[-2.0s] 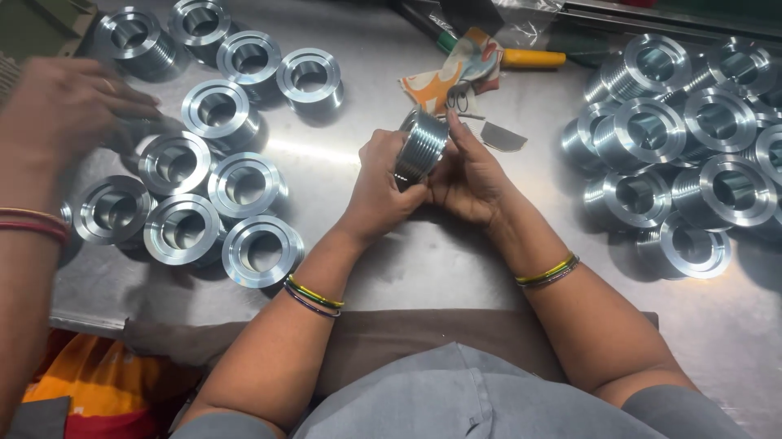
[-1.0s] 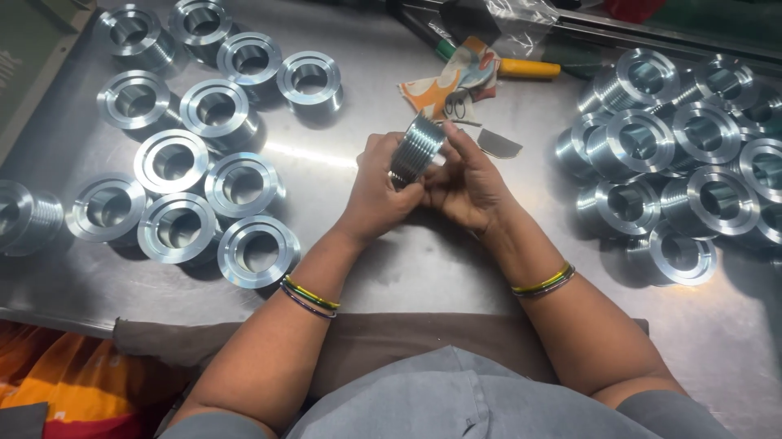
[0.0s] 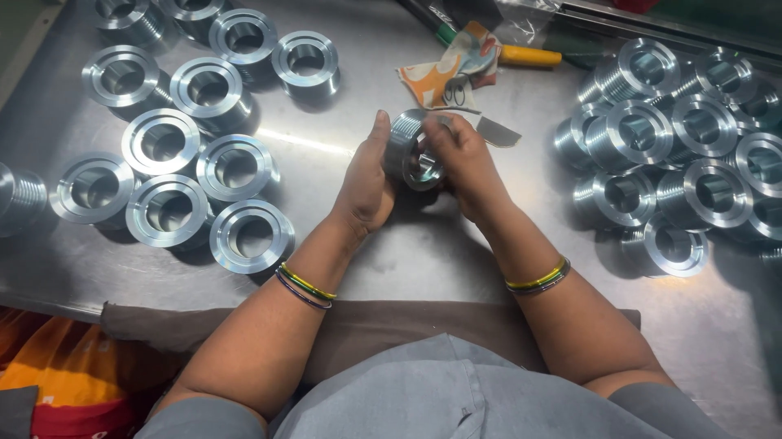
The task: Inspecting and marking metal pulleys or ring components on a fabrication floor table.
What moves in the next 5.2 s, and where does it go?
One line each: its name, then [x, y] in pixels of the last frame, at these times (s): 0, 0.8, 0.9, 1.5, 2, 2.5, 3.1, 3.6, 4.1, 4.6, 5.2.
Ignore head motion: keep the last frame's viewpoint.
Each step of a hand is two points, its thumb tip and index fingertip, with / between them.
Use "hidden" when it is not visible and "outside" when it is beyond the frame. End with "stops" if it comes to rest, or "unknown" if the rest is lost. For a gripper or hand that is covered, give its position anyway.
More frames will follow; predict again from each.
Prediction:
grooved steel pulley: [415, 150] [417, 152] [411, 144] [393, 138] [378, 139] [416, 162] [740, 285] [746, 262] stops
grooved steel pulley: [305, 66] [305, 66] [305, 66] [305, 66] [305, 66] [305, 66] [364, 71] [377, 120] [398, 108] [419, 120] [411, 123]
left hand: [372, 109]/[413, 125] [376, 109]/[412, 138] [369, 110]/[402, 134] [354, 108]/[372, 121] [335, 110]/[383, 111] [373, 111]/[438, 138] [387, 131]/[348, 85] [392, 146]/[372, 144] [415, 142]/[408, 118] [420, 162]/[420, 126] [415, 161]/[414, 123]
right hand: [434, 120]/[419, 123] [438, 132]/[434, 115] [438, 133]/[432, 113] [428, 152]/[414, 121] [397, 187]/[383, 147] [408, 218]/[404, 171] [701, 294]/[729, 282] [600, 191]/[610, 167] [450, 103]/[394, 143] [450, 104]/[418, 104] [438, 116]/[419, 100]

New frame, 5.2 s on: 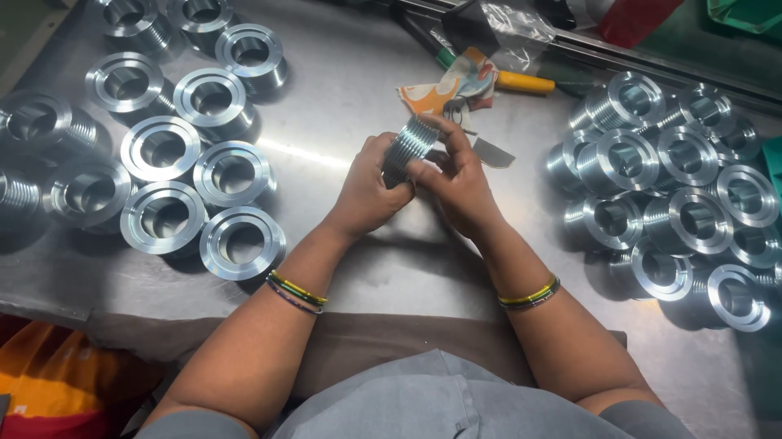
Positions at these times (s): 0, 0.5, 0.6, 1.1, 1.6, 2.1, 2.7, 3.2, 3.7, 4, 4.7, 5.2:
grooved steel pulley: [411, 149] [416, 152] [412, 149] [394, 142] [414, 159] [371, 154] [416, 151] [422, 148] [587, 249] [749, 281] [773, 244] [758, 245]
grooved steel pulley: hidden hidden hidden hidden hidden hidden hidden [327, 117] [327, 117] [345, 122] [342, 153] [339, 151]
left hand: [411, 183]/[412, 146] [416, 184]/[413, 142] [414, 180]/[412, 147] [356, 125]/[378, 130] [384, 131]/[400, 143] [335, 129]/[383, 128] [337, 114]/[404, 128] [340, 122]/[406, 121] [414, 171]/[399, 129] [392, 171]/[364, 138] [394, 179]/[362, 175] [392, 178]/[358, 175]
right hand: [436, 142]/[417, 124] [439, 139]/[420, 128] [428, 148]/[426, 119] [429, 156]/[411, 149] [406, 169]/[418, 131] [403, 196]/[390, 155] [413, 171]/[417, 144] [430, 169]/[428, 143] [582, 281]/[595, 247] [717, 296]/[765, 280] [765, 259]/outside outside

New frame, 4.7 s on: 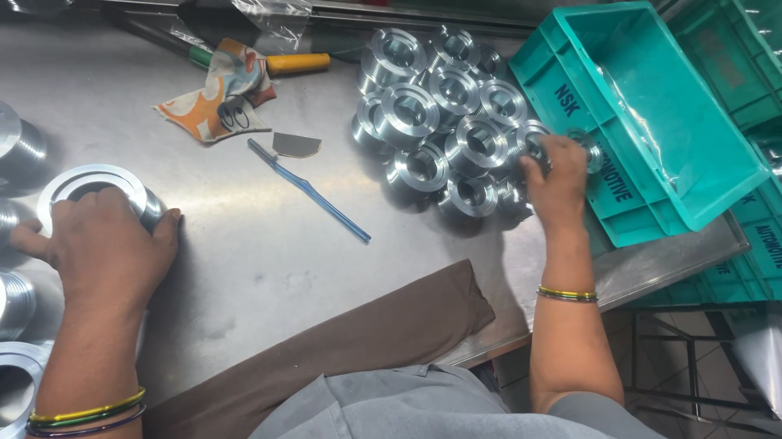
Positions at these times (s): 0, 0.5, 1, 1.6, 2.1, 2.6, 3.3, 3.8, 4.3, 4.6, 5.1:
grooved steel pulley: [530, 146] [514, 151] stops
grooved steel pulley: [98, 207] [94, 206] [92, 208] [136, 184] [167, 190] [161, 194] [161, 186] [122, 187] [156, 195] [140, 193] [154, 195]
left hand: [174, 219]/[126, 230] [173, 216]/[122, 231] [165, 219]/[114, 223] [159, 219]/[129, 183] [184, 233]/[162, 195] [185, 231]/[153, 191] [181, 227]/[153, 191] [46, 188]/[81, 183] [74, 178]/[124, 183] [40, 181]/[100, 184] [58, 182]/[125, 185]
right hand: [528, 161]/[539, 138] [559, 189]/[569, 150] [553, 176]/[580, 131] [152, 188]/[132, 174] [157, 183]/[142, 160] [157, 178]/[144, 168] [170, 173]/[151, 160] [179, 173]/[159, 184] [156, 222]/[149, 152] [176, 217]/[143, 162] [193, 169]/[173, 170]

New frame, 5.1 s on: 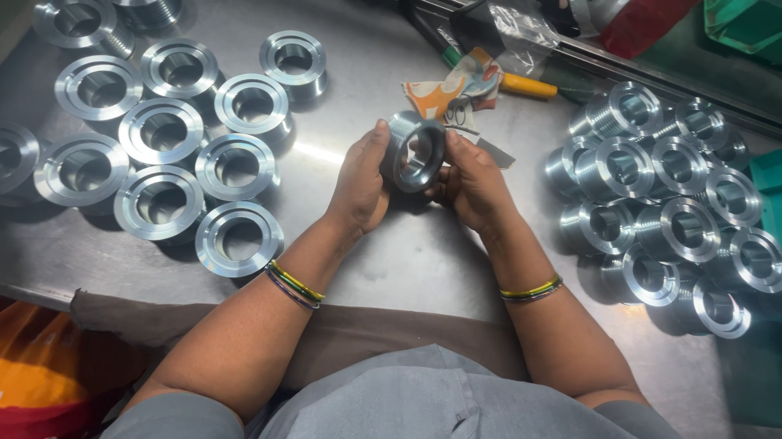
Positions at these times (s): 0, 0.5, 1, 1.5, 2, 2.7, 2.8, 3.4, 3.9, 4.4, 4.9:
grooved steel pulley: [414, 154] [380, 143] [385, 147] [405, 196] [402, 196] [403, 191] [396, 180] [396, 180] [396, 180] [396, 153] [399, 161]
black marker with green end: [431, 34] [431, 34] [431, 34] [431, 34] [418, 53] [545, 33] [560, 48] [499, 129] [529, 140] [463, 183] [433, 204]
green marker cap: [452, 57] [452, 57] [452, 57] [452, 57] [441, 76] [516, 97] [525, 108] [427, 161] [362, 133] [357, 138] [356, 153]
left hand: [378, 120]/[405, 138] [339, 114]/[401, 120] [321, 102]/[402, 105] [427, 218]/[431, 171] [412, 209]/[403, 115] [423, 224]/[418, 149] [426, 211]/[390, 123] [444, 166]/[446, 165] [409, 133]/[392, 115] [390, 144]/[374, 135] [387, 157]/[370, 158]
right hand: [448, 146]/[426, 142] [411, 195]/[404, 141] [454, 159]/[447, 150] [446, 86]/[445, 68] [440, 79]/[455, 70] [540, 84]/[532, 66] [543, 101]/[539, 82] [472, 126]/[464, 135] [504, 128]/[502, 118] [433, 179]/[439, 165] [407, 198]/[416, 183]

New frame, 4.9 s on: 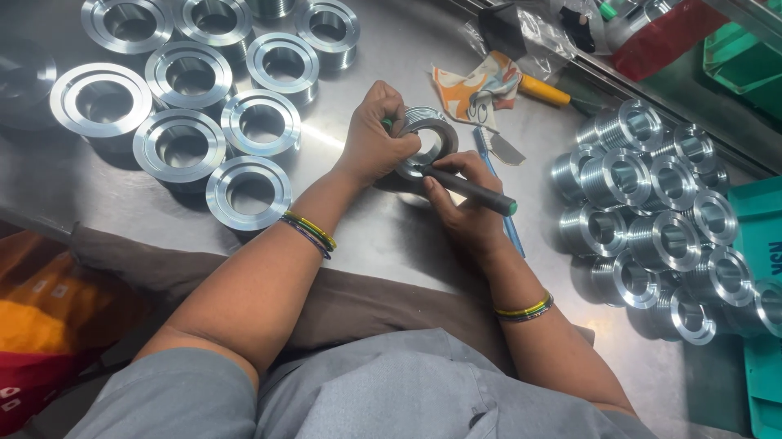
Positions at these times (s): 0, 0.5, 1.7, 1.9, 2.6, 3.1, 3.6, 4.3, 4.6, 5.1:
black marker with green end: [464, 188] [446, 194] [499, 182] [496, 169] [484, 165] [468, 170] [458, 175] [467, 177] [460, 176] [511, 159]
green marker cap: [386, 123] [381, 123] [363, 112] [374, 108] hidden hidden hidden hidden hidden hidden
left hand: [410, 136]/[393, 134] [428, 126]/[392, 137] [401, 92]/[390, 113] [412, 88]/[413, 100] [427, 100]/[419, 129] [426, 104]/[422, 131] [422, 105]/[423, 129] [417, 105]/[419, 125] [417, 107]/[419, 128] [411, 106]/[413, 124]
right hand: [427, 182]/[438, 167] [411, 185]/[422, 171] [458, 170]/[464, 166] [465, 162]/[465, 167] [441, 171]/[446, 168] [427, 176]/[432, 172] [419, 178]/[429, 172] [428, 179]/[433, 173] [421, 179]/[429, 170] [474, 156]/[474, 157]

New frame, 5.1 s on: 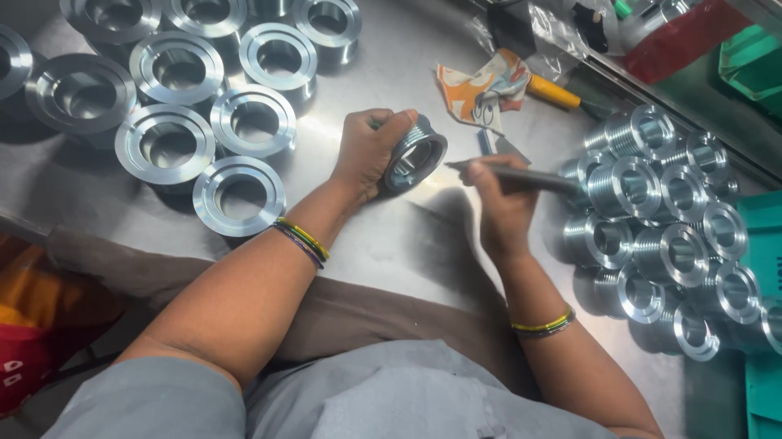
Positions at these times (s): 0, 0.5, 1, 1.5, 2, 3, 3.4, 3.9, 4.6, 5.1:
grooved steel pulley: [414, 156] [413, 147] [416, 152] [415, 153] [419, 161] [632, 327] [762, 399] [726, 383] stops
black marker with green end: [516, 177] [521, 179] [477, 182] [493, 169] [530, 179] [660, 353] outside [569, 201] [486, 148] [410, 67]
green marker cap: hidden hidden [378, 131] [373, 129] [393, 144] [425, 131] [433, 135] [455, 162] [485, 189] [438, 104]
left hand: [411, 114]/[413, 132] [407, 106]/[410, 131] [414, 114]/[408, 143] [408, 112]/[407, 137] [428, 132]/[412, 158] [446, 137]/[439, 129] [445, 149]/[446, 138] [464, 178]/[467, 163] [398, 150]/[387, 138] [441, 144]/[422, 92]
right hand: [476, 167]/[476, 168] [494, 171]/[486, 165] [436, 180]/[439, 178] [455, 168]/[457, 165] [508, 158]/[522, 130] [576, 350]/[635, 298] [718, 380]/outside [531, 189]/[535, 178] [484, 146]/[481, 166] [466, 148]/[470, 134]

